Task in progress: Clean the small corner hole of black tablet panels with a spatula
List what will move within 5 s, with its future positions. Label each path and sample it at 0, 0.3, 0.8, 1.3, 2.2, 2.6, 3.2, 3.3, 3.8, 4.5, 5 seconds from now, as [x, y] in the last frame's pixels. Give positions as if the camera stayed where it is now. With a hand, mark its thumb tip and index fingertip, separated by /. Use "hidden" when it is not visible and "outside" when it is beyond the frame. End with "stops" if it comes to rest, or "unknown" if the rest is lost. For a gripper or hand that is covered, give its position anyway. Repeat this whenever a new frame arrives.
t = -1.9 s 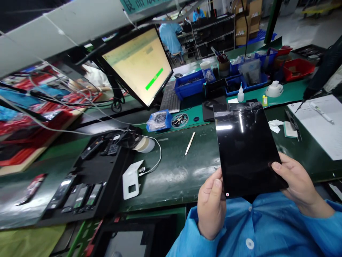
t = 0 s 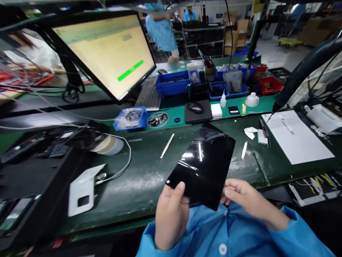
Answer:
black tablet panel: [203, 166] [204, 185] [225, 216] [232, 222] [232, 221] [232, 221] [232, 222] [232, 222] [233, 223] [233, 220] [233, 220]
thin flat metal spatula: [244, 150] [244, 150] [237, 151] [237, 179] [217, 225] [218, 224] [218, 225] [218, 225] [214, 224] [218, 226] [215, 231]
left hand: [183, 178]/[180, 166] [173, 181]/[176, 172] [199, 198]/[207, 185] [205, 207]/[211, 192] [211, 213]/[215, 197] [213, 215]/[216, 198] [213, 216]/[216, 199] [213, 217]/[216, 199] [214, 218]/[217, 200] [218, 220]/[220, 201] [217, 219]/[218, 200]
right hand: [225, 187]/[217, 185] [246, 149]/[250, 149] [241, 154]/[243, 153] [242, 184]/[244, 188] [228, 222]/[211, 218] [229, 224]/[211, 217] [228, 223]/[211, 218] [228, 224]/[211, 218] [223, 219]/[212, 219] [225, 218]/[213, 216] [223, 222]/[210, 221]

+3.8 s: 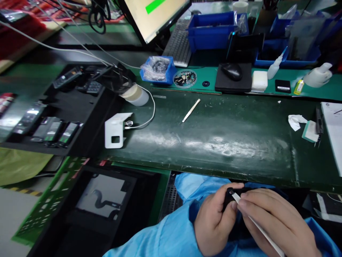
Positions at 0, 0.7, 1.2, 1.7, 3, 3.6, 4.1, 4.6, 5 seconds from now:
thin flat metal spatula: [258, 225] [262, 228] [262, 236] [259, 238] [256, 232] [259, 232] stops
left hand: [235, 201]/[242, 185] [239, 206]/[247, 189] [239, 205]/[247, 188] [241, 209]/[248, 192] stops
right hand: [252, 212]/[240, 208] [253, 211]/[241, 204] [252, 214]/[239, 209] [254, 220]/[240, 209] [250, 209]/[239, 206] [252, 210]/[240, 206] [252, 211]/[241, 207] [253, 209]/[241, 208] [253, 207]/[242, 208]

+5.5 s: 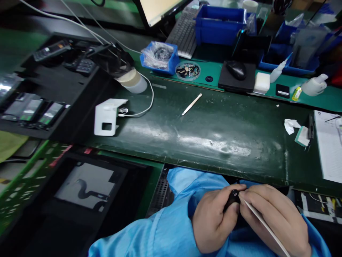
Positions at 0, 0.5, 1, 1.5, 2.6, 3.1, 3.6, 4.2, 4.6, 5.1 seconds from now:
thin flat metal spatula: [263, 223] [266, 223] [268, 223] [281, 227] [290, 225] [257, 226] stops
left hand: [237, 205]/[247, 188] [237, 204]/[246, 187] [237, 204]/[246, 187] [232, 195]/[240, 180] [229, 191]/[237, 179] [233, 199]/[241, 185] [235, 201]/[244, 186] [235, 202]/[244, 188] stops
right hand: [247, 203]/[240, 202] [250, 200]/[243, 201] [252, 199]/[245, 201] [258, 205]/[252, 206] [263, 210]/[256, 206] [246, 208]/[237, 203] stops

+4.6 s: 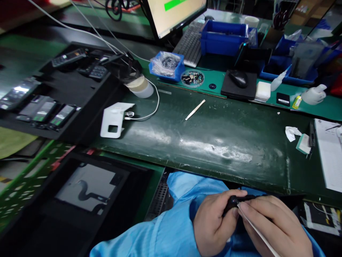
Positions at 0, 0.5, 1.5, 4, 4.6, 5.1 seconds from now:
thin flat metal spatula: [258, 233] [259, 233] [263, 231] [295, 212] [291, 210] [291, 209]
left hand: [237, 209]/[247, 194] [238, 210]/[248, 195] [239, 210]/[250, 194] [234, 196]/[242, 184] [234, 195]/[242, 184] [234, 193]/[242, 183]
right hand: [250, 213]/[239, 209] [249, 213]/[239, 210] [247, 211]/[241, 208] [264, 199]/[259, 193] [262, 199]/[258, 192] [262, 199]/[257, 192]

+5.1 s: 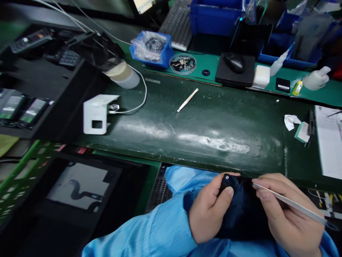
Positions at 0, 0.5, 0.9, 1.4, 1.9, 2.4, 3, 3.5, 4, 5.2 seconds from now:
black tablet panel: [254, 211] [260, 209] [263, 209] [250, 208] [257, 209] [312, 160] [329, 139] [336, 140] [336, 141] [331, 141]
thin flat metal spatula: [291, 203] [273, 142] [267, 124] stops
left hand: [230, 186]/[238, 175] [227, 180]/[235, 169] [227, 175]/[231, 166] [238, 180]/[242, 166] [261, 185]/[262, 167] [296, 167]/[295, 131] [292, 157]/[297, 122] [302, 161]/[305, 123] [295, 165]/[303, 121] [291, 167]/[308, 126]

